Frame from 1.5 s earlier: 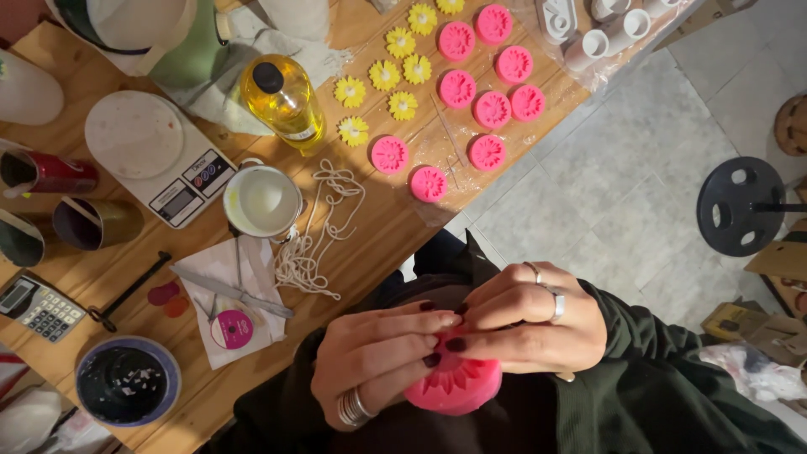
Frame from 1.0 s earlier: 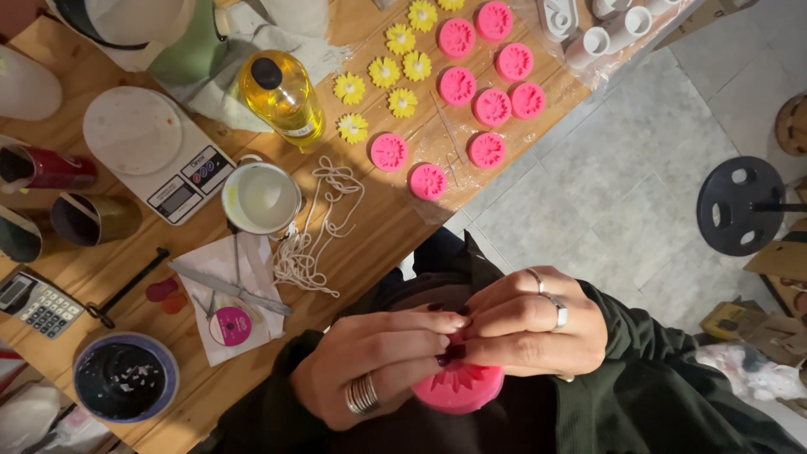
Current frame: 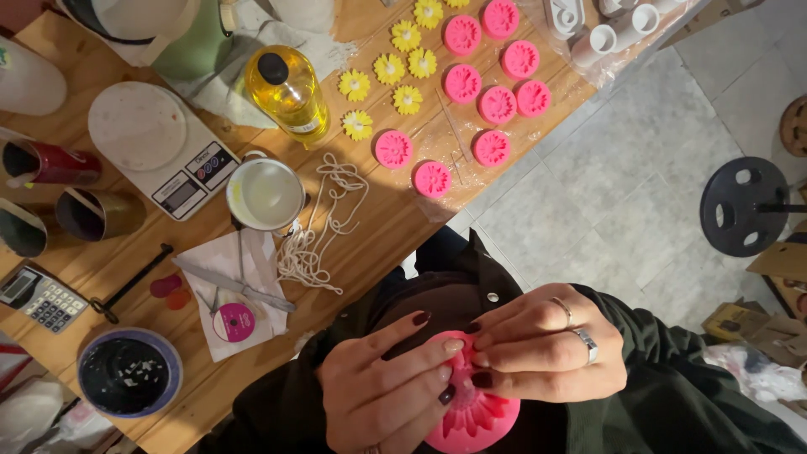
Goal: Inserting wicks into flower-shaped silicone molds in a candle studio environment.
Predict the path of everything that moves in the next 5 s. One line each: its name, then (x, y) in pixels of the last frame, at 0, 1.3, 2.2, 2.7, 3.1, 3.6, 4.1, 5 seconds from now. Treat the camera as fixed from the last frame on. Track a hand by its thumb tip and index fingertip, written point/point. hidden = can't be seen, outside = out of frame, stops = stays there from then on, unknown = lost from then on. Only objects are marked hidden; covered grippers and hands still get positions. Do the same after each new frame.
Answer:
pink silicone flower mold: (472, 401) (483, 381) (438, 299) (435, 304) (424, 301) (424, 298) (442, 299) (489, 344)
short white wick: hidden hidden (434, 338) (443, 348) (442, 325) (446, 323) hidden hidden
left hand: (449, 397)/(441, 391) (454, 406)/(447, 389) (434, 326)/(432, 309) (433, 329)/(428, 315) (419, 318)/(411, 310) (421, 319)/(411, 308) (432, 344)/(407, 320) (469, 396)/(477, 373)
right hand: (496, 376)/(497, 371) (507, 365)/(492, 352) (463, 318)/(450, 279) (458, 325)/(436, 274) (459, 310)/(421, 265) (455, 308)/(422, 260) (453, 291)/(435, 244) (500, 313)/(548, 306)

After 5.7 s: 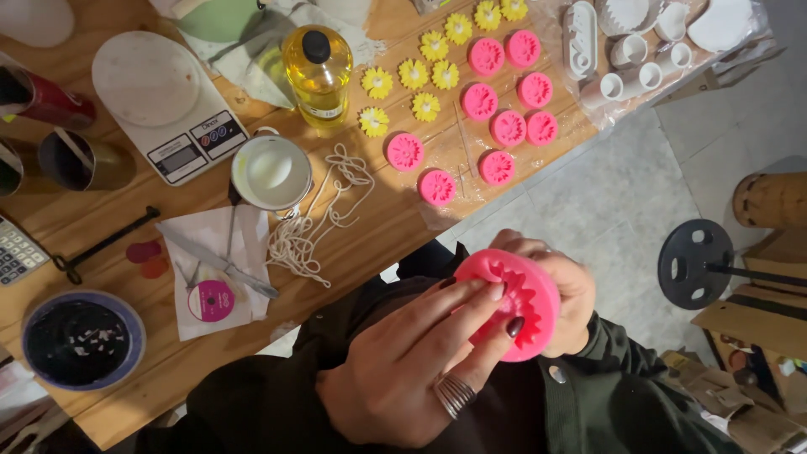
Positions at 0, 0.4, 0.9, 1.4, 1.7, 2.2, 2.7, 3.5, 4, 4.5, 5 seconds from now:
pink silicone flower mold: (511, 303) (497, 284) (474, 256) (434, 230) (436, 220) (440, 228) (388, 277) (381, 238) (389, 231) (381, 227) (379, 221)
short white wick: hidden hidden hidden (458, 236) (457, 229) (434, 267) (420, 291) (395, 258) (404, 253) (396, 248) (397, 241)
left hand: (489, 346)/(506, 320) (487, 342)/(495, 309) (475, 298)/(470, 271) (430, 272)/(427, 252) (422, 252)/(421, 219) (427, 237)/(423, 203) (375, 279)/(380, 268) (379, 240)/(379, 224) (384, 231)/(385, 213) (378, 227)/(379, 211) (373, 224)/(371, 207)
right hand: (507, 324)/(505, 290) (552, 312)/(466, 271) (506, 290)/(489, 257) (464, 256)/(472, 221) (459, 236)/(469, 227) (458, 237)/(494, 222) (408, 283)/(426, 271) (451, 189)/(458, 190) (454, 184)/(456, 185) (454, 185)/(464, 176) (427, 182)/(432, 170)

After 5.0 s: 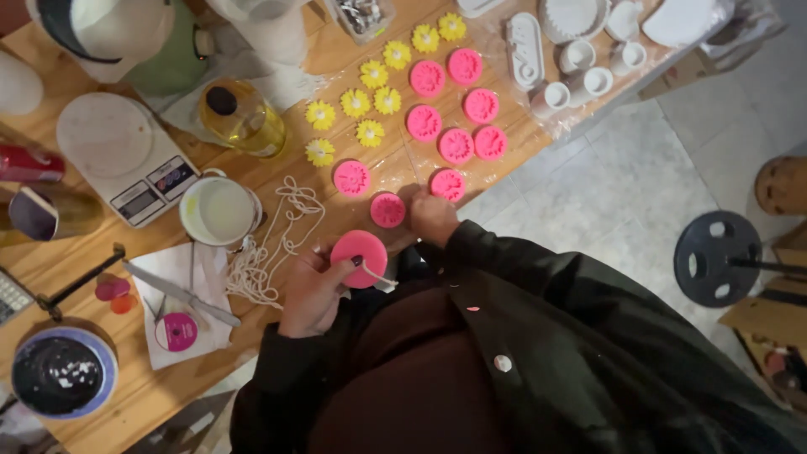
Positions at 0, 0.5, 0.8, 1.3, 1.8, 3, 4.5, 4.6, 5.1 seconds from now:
pink silicone flower mold: (358, 259) (398, 242) (429, 256) (533, 307) (653, 398) outside (692, 446) (695, 451) (688, 443)
short white wick: (377, 276) (418, 267) (442, 279) (547, 346) (653, 436) outside outside outside outside
thin metal needle: hidden (452, 218) (479, 342) (585, 317) hidden outside outside outside hidden
left hand: (352, 263)/(350, 246) (392, 248)/(386, 221) (429, 262)/(412, 217) (529, 321)/(525, 263) (640, 406)/(672, 359) outside/(751, 432) (673, 448)/(729, 418) (677, 451)/(732, 423) (669, 446)/(720, 413)
right hand: (417, 211)/(422, 199) (464, 225)/(457, 224) (488, 312)/(493, 321) (602, 353)/(620, 359) (694, 453)/outside outside outside outside outside

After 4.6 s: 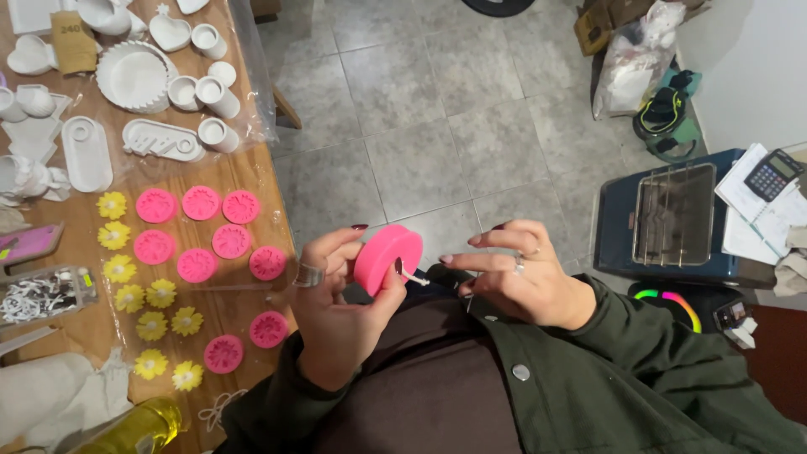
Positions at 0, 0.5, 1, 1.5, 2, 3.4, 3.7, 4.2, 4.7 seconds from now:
pink silicone flower mold: (388, 260) (382, 262) (338, 287) (299, 338) (265, 366) (258, 378) (259, 380) (255, 386) (253, 399)
short white wick: (415, 279) (411, 280) (372, 305) (333, 367) (302, 394) (302, 394) (303, 394) (301, 397) (297, 402)
thin metal needle: (468, 304) hidden hidden hidden (310, 340) (277, 360) (275, 366) (272, 375) (269, 385)
left hand: (396, 267)/(355, 229) (391, 272)/(348, 234) (348, 295)/(295, 265) (316, 356)/(266, 324) (284, 383)/(229, 357) (278, 389)/(225, 377) (279, 385)/(227, 377) (284, 391)/(230, 381) (274, 395)/(222, 391)
right hand: (462, 287)/(476, 280) (461, 274)/(456, 254) (370, 289)/(371, 277) (330, 331)/(334, 316) (329, 321)/(334, 310) (286, 347)/(285, 343) (284, 351)/(284, 346) (277, 352)/(269, 346) (283, 365)/(276, 359)

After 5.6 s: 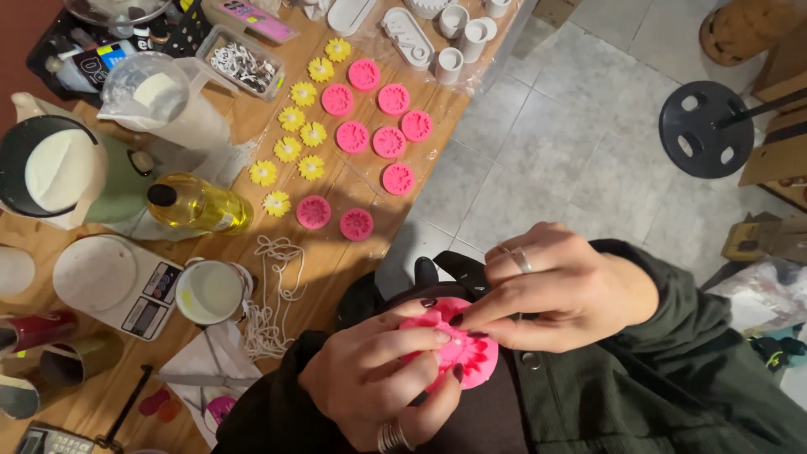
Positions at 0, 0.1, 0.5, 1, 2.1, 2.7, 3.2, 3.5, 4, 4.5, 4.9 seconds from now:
pink silicone flower mold: (454, 343) (453, 347) (454, 349) (452, 351) (451, 344) (424, 283) (411, 256) (406, 258) (402, 252) (393, 239) (362, 201)
thin metal needle: (518, 320) (515, 326) (506, 337) (507, 362) (511, 344) hidden hidden hidden hidden hidden hidden
left hand: (447, 363)/(452, 374) (446, 375)/(455, 384) (438, 382)/(455, 387) (437, 384)/(458, 378) (439, 371)/(453, 365) (427, 310)/(418, 291) (406, 277)/(396, 254) (398, 270)/(391, 256) (386, 259)/(380, 249) (366, 244)/(371, 224) (339, 208)/(336, 196)
right hand: (481, 327)/(472, 319) (475, 331)/(467, 324) (475, 342)/(461, 335) (490, 350)/(471, 328) (463, 343)/(466, 325) (454, 280)/(449, 285) (440, 269)/(430, 263) (435, 271)/(424, 263) (428, 258)/(421, 264) (417, 231)/(408, 243) (373, 189)/(372, 196)

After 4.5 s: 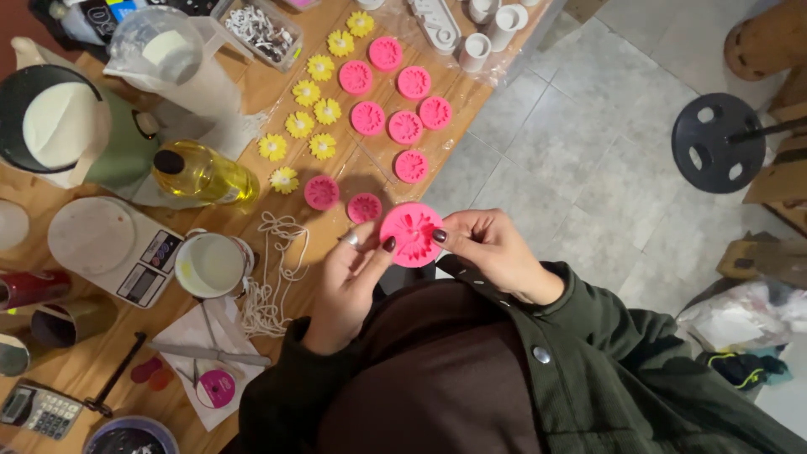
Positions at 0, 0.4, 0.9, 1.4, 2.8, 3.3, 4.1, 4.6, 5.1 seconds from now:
pink silicone flower mold: (411, 235) (376, 185) (352, 152) (348, 147) (355, 161) stops
short white wick: hidden hidden hidden hidden hidden (294, 271) (354, 238) (434, 159) (459, 131)
left hand: (390, 243)/(396, 221) (355, 193)/(352, 180) (325, 173)/(311, 145) (348, 158)/(345, 138) (300, 278)/(293, 275) (292, 280)/(286, 275) (353, 265)/(357, 256) (367, 143)/(364, 135) (368, 114)/(362, 103)
right hand: (443, 235)/(431, 245) (393, 178)/(391, 185) (361, 144)/(367, 151) (365, 141)/(375, 133) (336, 236)/(328, 230) (332, 237)/(326, 232) (353, 228)/(347, 227) (441, 166)/(437, 162) (472, 135)/(468, 133)

